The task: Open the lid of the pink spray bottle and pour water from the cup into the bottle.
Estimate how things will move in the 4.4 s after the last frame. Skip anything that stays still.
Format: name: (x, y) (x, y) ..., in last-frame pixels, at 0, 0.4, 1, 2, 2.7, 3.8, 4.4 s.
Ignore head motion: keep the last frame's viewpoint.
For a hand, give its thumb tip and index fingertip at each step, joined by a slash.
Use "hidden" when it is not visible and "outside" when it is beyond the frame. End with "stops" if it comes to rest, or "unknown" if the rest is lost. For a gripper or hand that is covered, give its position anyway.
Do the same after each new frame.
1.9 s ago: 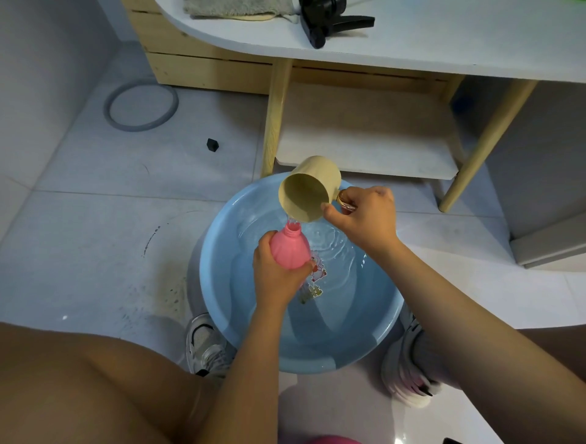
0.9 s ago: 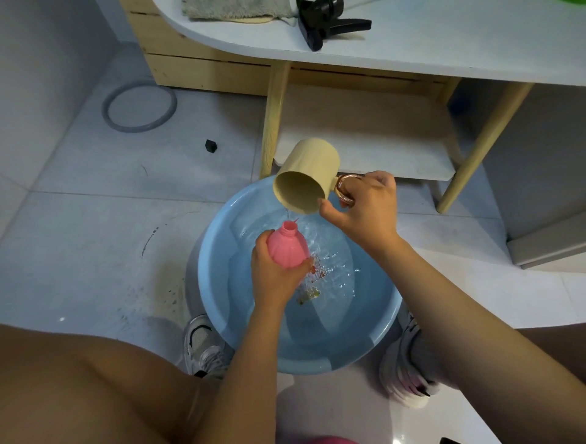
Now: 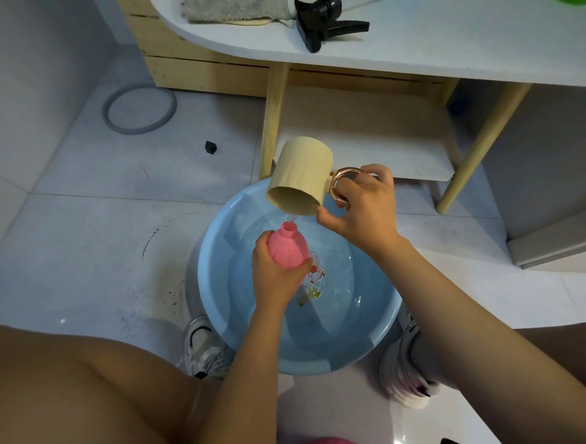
beige cup with copper handle: (300, 175) (298, 174) (338, 237) (322, 225) (303, 195) (303, 182) (301, 178)
left hand: (316, 259)/(275, 229) (316, 257)/(274, 228) (305, 263)/(265, 237) (307, 265)/(273, 239) (316, 261)/(278, 231) stops
right hand: (318, 197)/(342, 201) (317, 198)/(341, 199) (344, 238)/(355, 254) (337, 228)/(356, 239) (317, 205)/(347, 220) (319, 198)/(348, 209) (315, 198)/(344, 201)

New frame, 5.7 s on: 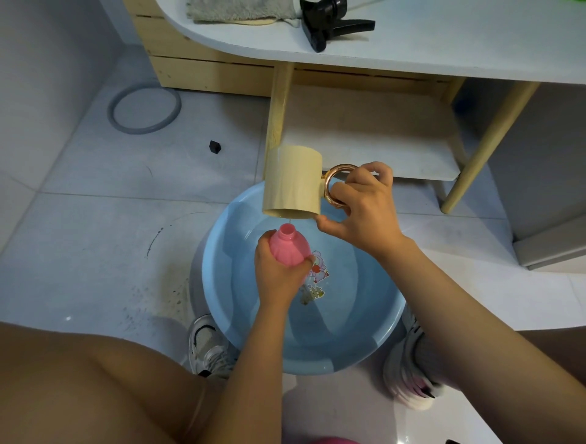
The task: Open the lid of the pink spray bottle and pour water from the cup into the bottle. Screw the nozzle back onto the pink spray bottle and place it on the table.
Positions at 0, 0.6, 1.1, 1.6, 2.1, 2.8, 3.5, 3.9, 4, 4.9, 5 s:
pink spray bottle body: (289, 248) (283, 241) (300, 177) outside outside (446, 3) stops
black spray nozzle: (327, 21) (327, 21) (327, 21) (327, 21) (327, 21) outside outside outside outside hidden hidden
beige cup with copper handle: (293, 181) (336, 209) (444, 93) outside outside outside stops
left hand: (317, 253)/(277, 227) (310, 249)/(274, 220) (327, 190)/(293, 124) outside outside (382, 13)/outside outside outside outside unknown
right hand: (318, 205)/(341, 201) (349, 199)/(365, 220) (428, 99)/(449, 130) outside outside/(552, 16) outside outside outside outside outside outside

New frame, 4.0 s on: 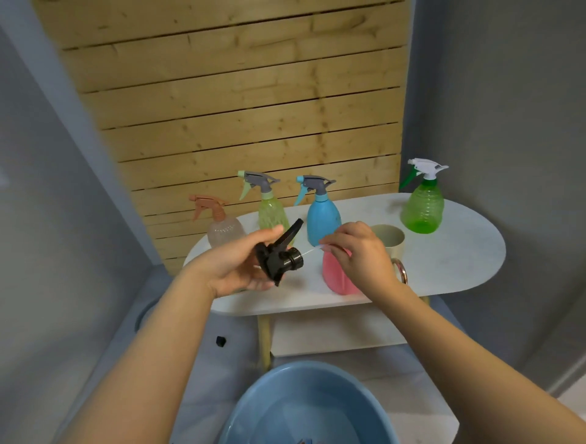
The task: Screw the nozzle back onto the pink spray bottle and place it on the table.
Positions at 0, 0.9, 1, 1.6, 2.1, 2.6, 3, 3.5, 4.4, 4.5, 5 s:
pink spray bottle body: (338, 268) (338, 268) (338, 268) (338, 268) (345, 264) (349, 265) (351, 263) (348, 265) (339, 264) (342, 263) (345, 264)
black spray nozzle: (279, 256) (366, 135) (362, 146) (348, 205) (348, 210) (350, 219) (341, 222) (345, 217) (348, 223) (349, 222) (345, 225)
left hand: (291, 234)/(289, 252) (350, 136)/(356, 137) (347, 147)/(351, 147) (332, 211)/(339, 210) (350, 230)/(329, 208) (349, 228)/(350, 219) (350, 231)/(340, 215) (341, 241)/(334, 223) (349, 255)/(331, 235) (349, 255)/(330, 234) (350, 264)/(334, 238)
right hand: (327, 247)/(323, 241) (349, 199)/(346, 192) (347, 206)/(344, 199) (360, 211)/(371, 204) (358, 202)/(360, 195) (359, 193)/(347, 195) (358, 220)/(347, 219) (340, 237)/(345, 223) (342, 239)/(343, 227) (349, 236)/(342, 229) (345, 237)/(340, 215)

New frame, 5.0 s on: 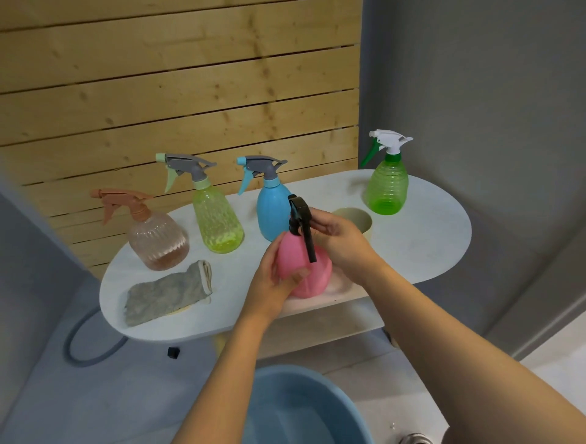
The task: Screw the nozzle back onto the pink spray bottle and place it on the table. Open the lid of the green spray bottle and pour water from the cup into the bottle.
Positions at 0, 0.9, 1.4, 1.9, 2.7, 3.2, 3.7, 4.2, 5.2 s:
pink spray bottle body: (305, 265) (301, 267) (305, 204) (341, 183) (336, 194) stops
black spray nozzle: (301, 220) (287, 215) (291, 144) (330, 135) (327, 152) stops
green ribbed spray bottle body: (387, 187) (387, 187) (387, 187) (387, 187) (387, 187) (385, 188) (390, 191) (333, 362) (318, 377)
white and green spray nozzle: (388, 142) (388, 142) (388, 142) (388, 142) (388, 142) (385, 144) (400, 109) (271, 290) (218, 406)
left hand: (310, 266)/(290, 234) (304, 267)/(295, 238) (317, 212)/(295, 164) (351, 187)/(335, 154) (325, 187)/(328, 196) (342, 180)/(345, 187) (343, 181)/(346, 176) (271, 311)/(243, 249) (231, 368)/(228, 369)
right hand: (302, 234)/(294, 207) (284, 226)/(294, 204) (288, 156)/(295, 148) (330, 140)/(336, 146) (368, 169)/(374, 175) (369, 184)/(400, 172) (370, 181)/(404, 159) (318, 351)/(302, 337) (297, 413)/(268, 342)

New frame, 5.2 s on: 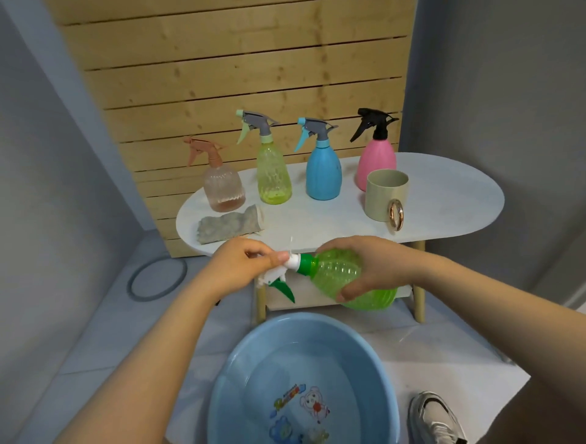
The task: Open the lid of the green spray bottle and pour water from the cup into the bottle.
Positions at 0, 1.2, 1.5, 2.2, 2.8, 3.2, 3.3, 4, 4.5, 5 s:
beige cup with copper handle: (385, 194) (385, 194) (385, 194) (385, 194) (385, 196) (375, 199) (374, 195) (321, 333) (318, 353) (312, 386)
green ribbed spray bottle body: (353, 278) (371, 264) (363, 260) (303, 255) (304, 232) (297, 231) (295, 240) (277, 359) (277, 397) (270, 404)
white and green spray nozzle: (280, 271) (282, 230) (295, 226) hidden hidden hidden hidden (297, 221) stops
left hand: (288, 255)/(285, 259) (276, 222)/(274, 228) (291, 219)/(280, 207) (321, 255)/(302, 225) (330, 233)/(294, 201) (321, 220)/(288, 201) (316, 229)/(283, 208) (297, 338)/(271, 331) (298, 380)/(272, 374) (292, 392)/(259, 384)
right hand: (335, 295)/(315, 249) (341, 266)/(356, 226) (338, 260)/(348, 224) (327, 213)/(328, 222) (382, 176)/(392, 202) (382, 192)/(381, 204) (381, 198)/(381, 209) (327, 328)/(350, 347) (336, 364)/(331, 375) (319, 384)/(333, 393)

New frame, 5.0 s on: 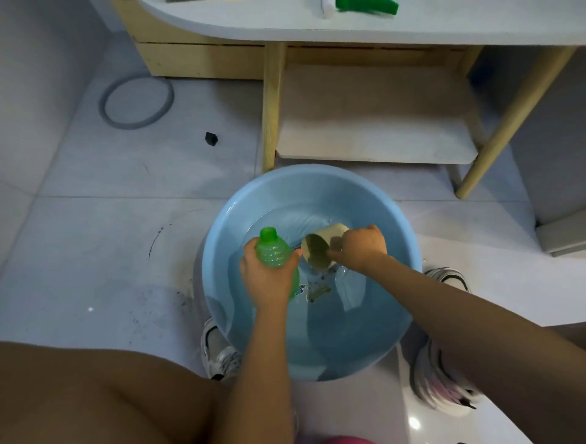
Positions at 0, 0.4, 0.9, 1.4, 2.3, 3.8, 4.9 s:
beige cup with copper handle: (323, 246) (321, 205) (311, 175) (306, 171) (304, 163) (327, 176) (325, 206)
green ribbed spray bottle body: (275, 259) (288, 248) (296, 236) (296, 234) (295, 234) (291, 238) (280, 244)
left hand: (301, 250)/(262, 237) (318, 248)/(279, 230) (324, 238)/(288, 216) (324, 236)/(289, 216) (322, 235)/(287, 215) (318, 239)/(284, 222) (308, 243)/(274, 229)
right hand: (333, 246)/(348, 257) (337, 206)/(355, 225) (326, 182)/(360, 198) (325, 184)/(355, 198) (321, 182)/(351, 189) (334, 190)/(361, 204) (339, 209)/(353, 226)

